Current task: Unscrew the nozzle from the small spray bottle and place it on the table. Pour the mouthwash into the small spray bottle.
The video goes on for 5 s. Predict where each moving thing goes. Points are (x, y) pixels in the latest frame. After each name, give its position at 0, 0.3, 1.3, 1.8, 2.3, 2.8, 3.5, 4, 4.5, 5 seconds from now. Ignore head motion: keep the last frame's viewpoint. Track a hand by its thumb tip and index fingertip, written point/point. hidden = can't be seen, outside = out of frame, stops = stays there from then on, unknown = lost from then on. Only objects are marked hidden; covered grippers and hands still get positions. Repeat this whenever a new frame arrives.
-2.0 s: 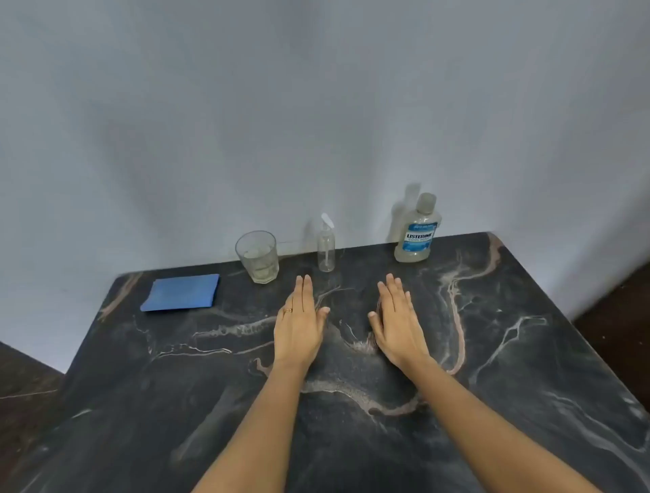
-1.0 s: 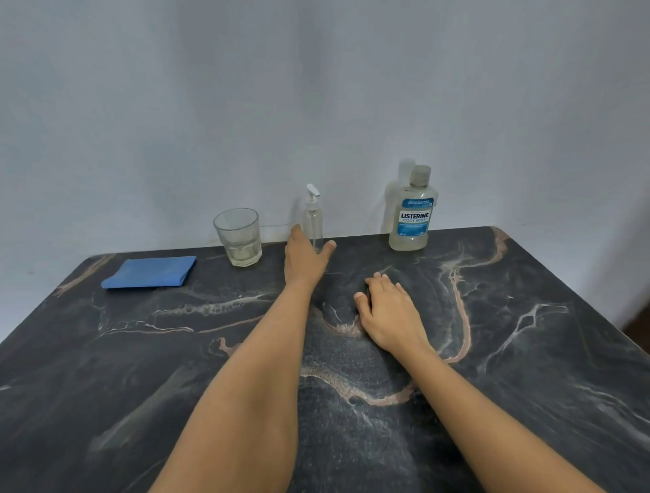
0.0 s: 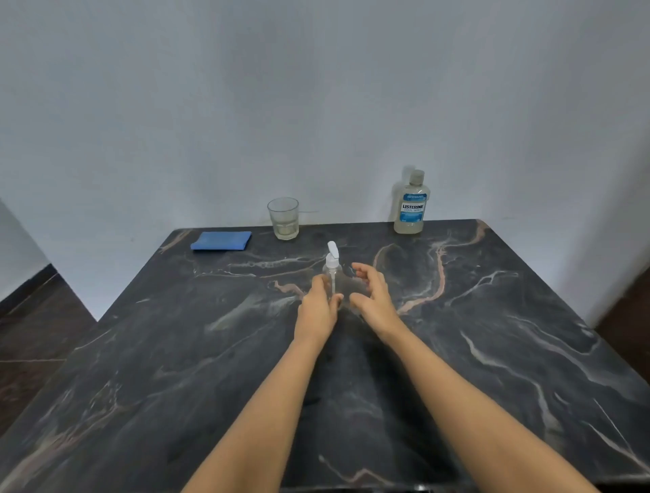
small clear plastic bottle: (332, 286) (331, 318) (327, 328) stops
white pump nozzle with tube: (332, 257) (331, 289) (328, 301) (330, 300) (376, 234) (375, 326) (387, 328) stops
Listerine mouthwash bottle: (411, 208) (411, 208) (411, 208) (411, 208) (411, 208) (411, 208) (411, 208) (411, 208) (412, 208) (441, 237)
translucent mouthwash cap: (417, 177) (417, 177) (417, 177) (417, 177) (417, 177) (417, 177) (417, 177) (417, 177) (416, 177) (449, 202)
left hand: (338, 295)/(328, 281) (336, 328)/(325, 303) (332, 345)/(324, 321) (331, 345)/(322, 320) (334, 345)/(324, 321) (344, 345)/(314, 312) (427, 322)/(418, 303) (420, 278)/(406, 266) (416, 284)/(400, 275) (420, 288)/(403, 277)
right hand: (350, 300)/(350, 268) (323, 304)/(338, 281) (334, 309)/(328, 294) (318, 305)/(318, 278) (370, 244)/(375, 235) (370, 327)/(380, 324) (442, 280)/(447, 284) (409, 232)/(433, 223) (391, 212)/(421, 206) (420, 245)/(449, 235)

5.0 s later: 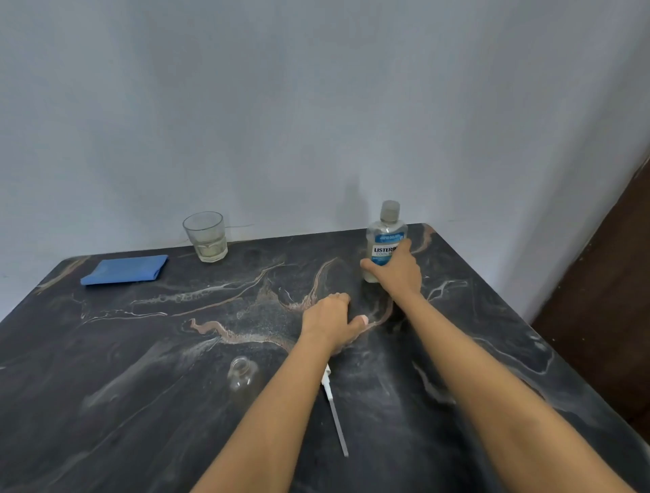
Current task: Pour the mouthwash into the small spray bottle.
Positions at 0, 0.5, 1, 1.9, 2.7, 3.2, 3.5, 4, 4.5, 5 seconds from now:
Listerine mouthwash bottle: (385, 250) (445, 361) (447, 399) (440, 388) (433, 390) stops
translucent mouthwash cap: (390, 211) (461, 311) (465, 348) (483, 374) (466, 363) (479, 378) (477, 380) (468, 360) (521, 359) (497, 417)
left hand: (365, 313)/(347, 299) (412, 411)/(381, 347) (446, 429)/(416, 375) (446, 408)/(429, 378) (442, 405)/(419, 382) (440, 405)/(425, 383) (439, 412)/(425, 387) (436, 412)/(420, 386) (443, 416)/(425, 386) (437, 417)/(420, 373)
right hand: (363, 261)/(393, 247) (406, 370)/(455, 357) (490, 342)/(508, 322) (441, 313)/(484, 348) (407, 305)/(459, 340) (436, 313)/(481, 344) (427, 328)/(464, 347) (421, 354)/(443, 334) (487, 357)/(499, 346) (472, 404)/(497, 389)

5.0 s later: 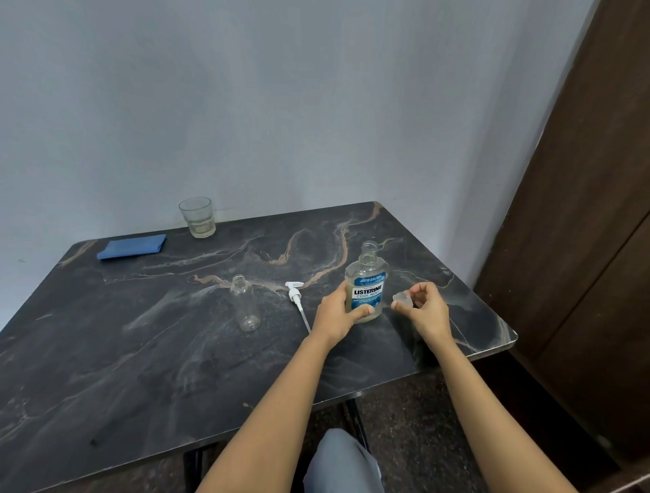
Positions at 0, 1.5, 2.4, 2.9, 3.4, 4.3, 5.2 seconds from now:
Listerine mouthwash bottle: (366, 290) (298, 277) (288, 274) (289, 273) stops
left hand: (370, 309)/(360, 287) (262, 310)/(245, 294) stops
right hand: (394, 303)/(410, 293) (300, 292)/(297, 268) (292, 285)/(283, 259) (294, 284)/(285, 256) (294, 277)/(283, 252) (295, 271)/(284, 253) (295, 268)/(283, 251)

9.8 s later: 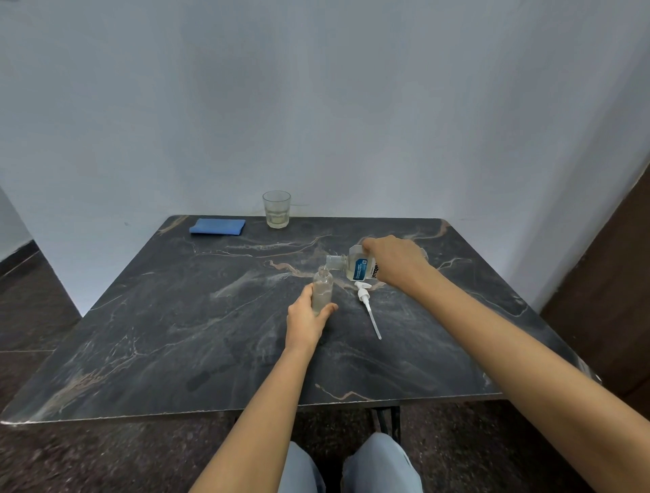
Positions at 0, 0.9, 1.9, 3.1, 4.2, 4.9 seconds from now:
Listerine mouthwash bottle: (371, 264) (371, 263) (370, 262) (370, 261) (370, 275) (411, 284)
right hand: (384, 258)/(365, 245) (384, 258)/(366, 243) (383, 257)/(365, 242) (381, 259)/(364, 245) (379, 279)/(371, 262) (402, 289)/(415, 276)

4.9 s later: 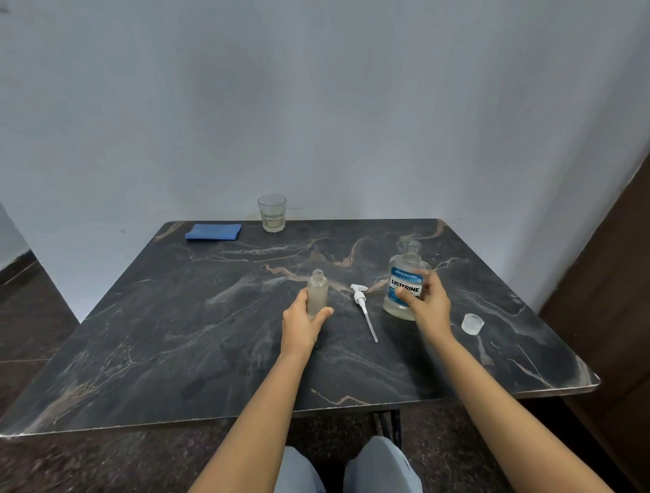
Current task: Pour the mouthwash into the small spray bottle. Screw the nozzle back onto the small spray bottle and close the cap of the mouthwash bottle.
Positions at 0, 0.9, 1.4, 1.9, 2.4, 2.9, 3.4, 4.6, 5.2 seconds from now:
white pump nozzle with tube: (360, 297) (357, 249) (356, 216) (336, 219) (317, 263) (319, 269) stops
right hand: (398, 291)/(410, 277) (349, 299)/(354, 284) (353, 218)/(357, 213) (336, 227)/(342, 221) (320, 272)/(325, 257) (333, 277)/(331, 260) (339, 272)/(330, 256) (316, 279)/(318, 265) (316, 277)/(322, 261)

